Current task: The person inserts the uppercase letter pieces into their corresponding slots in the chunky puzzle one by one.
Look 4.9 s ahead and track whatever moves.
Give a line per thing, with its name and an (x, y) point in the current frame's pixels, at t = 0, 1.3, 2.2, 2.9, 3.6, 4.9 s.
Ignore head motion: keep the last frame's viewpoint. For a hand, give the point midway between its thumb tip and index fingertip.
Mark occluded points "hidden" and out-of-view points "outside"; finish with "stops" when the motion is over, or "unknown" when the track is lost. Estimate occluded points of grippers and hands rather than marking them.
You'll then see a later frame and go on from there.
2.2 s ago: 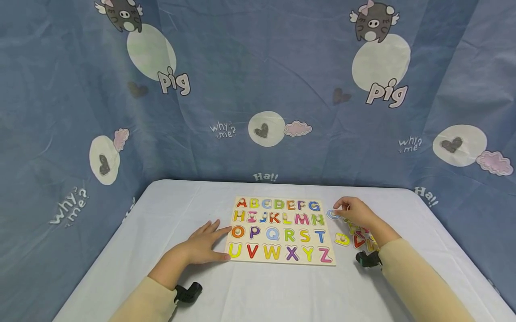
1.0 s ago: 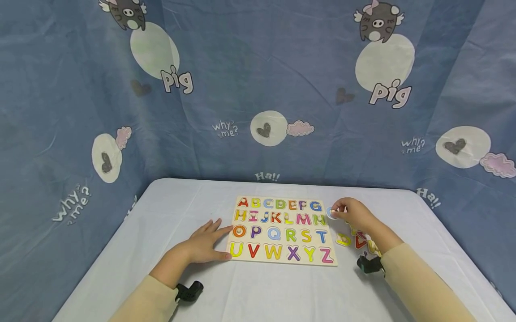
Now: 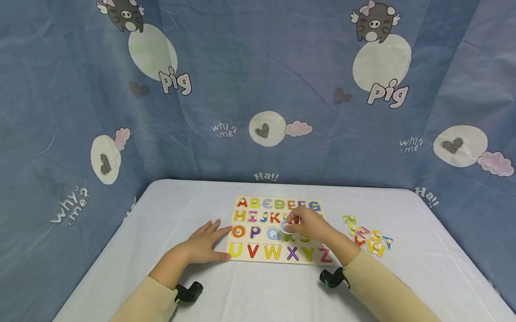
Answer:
light blue letter Q piece: (287, 227) (272, 232) stops
green letter R piece: (349, 220) (349, 220) (349, 220) (349, 220) (349, 220) (318, 220)
right hand: (279, 226) (265, 232) (310, 211) (341, 214) (342, 219) (313, 218)

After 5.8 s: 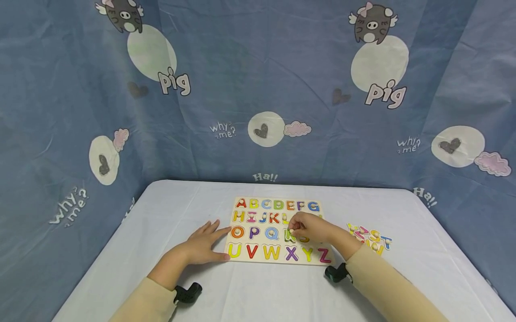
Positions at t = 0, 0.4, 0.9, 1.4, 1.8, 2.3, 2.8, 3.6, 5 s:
yellow letter S piece: (375, 235) (375, 235) (375, 235) (375, 235) (375, 235) (375, 235) (375, 235) (375, 236) (320, 233)
right hand: (283, 231) (280, 233) (283, 231) (308, 222) (335, 222) (361, 228) (367, 234) (367, 236) (312, 232)

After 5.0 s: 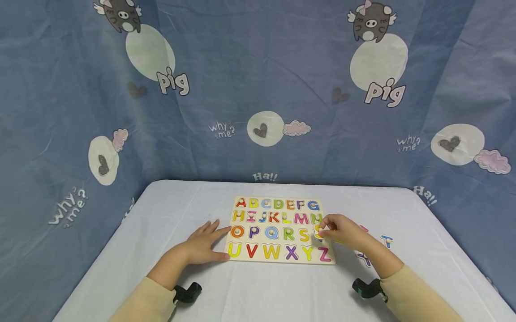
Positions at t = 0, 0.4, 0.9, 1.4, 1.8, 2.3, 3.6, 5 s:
yellow letter S piece: (319, 232) (307, 234) stops
blue letter T piece: (386, 241) (386, 241) (386, 241) (386, 241) (386, 241) (386, 241) (388, 241) (320, 234)
right hand: (312, 231) (301, 234) (297, 234) (301, 230) (327, 226) (362, 231) (378, 241) (315, 232)

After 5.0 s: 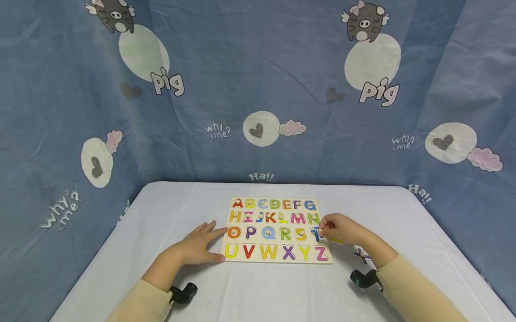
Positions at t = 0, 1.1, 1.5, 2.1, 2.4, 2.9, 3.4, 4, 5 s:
yellow letter U piece: (338, 241) (338, 241) (338, 241) (338, 241) (338, 238) (337, 238) (324, 235) (272, 237) (231, 249)
right hand: (312, 232) (310, 232) (324, 231) (328, 238) (328, 239) (330, 238) (317, 235) (267, 239) (224, 248)

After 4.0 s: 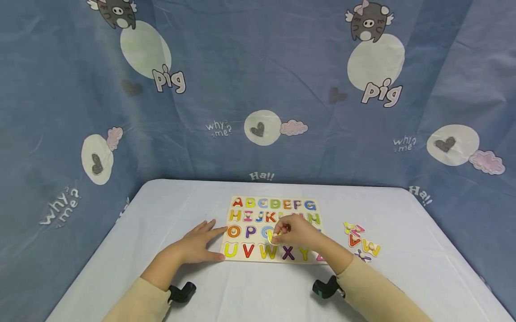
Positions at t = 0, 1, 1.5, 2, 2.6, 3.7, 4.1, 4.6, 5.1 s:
yellow letter U piece: (272, 237) (231, 248) stops
right hand: (267, 239) (224, 247) (223, 250) (227, 245) (267, 229) (350, 235) (349, 238) (346, 241) (344, 240)

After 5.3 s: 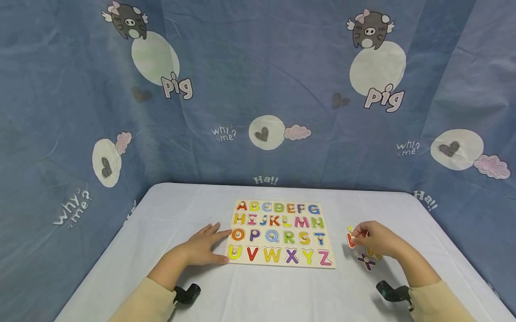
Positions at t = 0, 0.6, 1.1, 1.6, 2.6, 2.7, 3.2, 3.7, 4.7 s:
red letter V piece: (352, 240) (311, 236) (267, 246) (252, 252) stops
right hand: (343, 241) (304, 236) (262, 244) (246, 248) (256, 241) (263, 238) (310, 229) (352, 235) (366, 253)

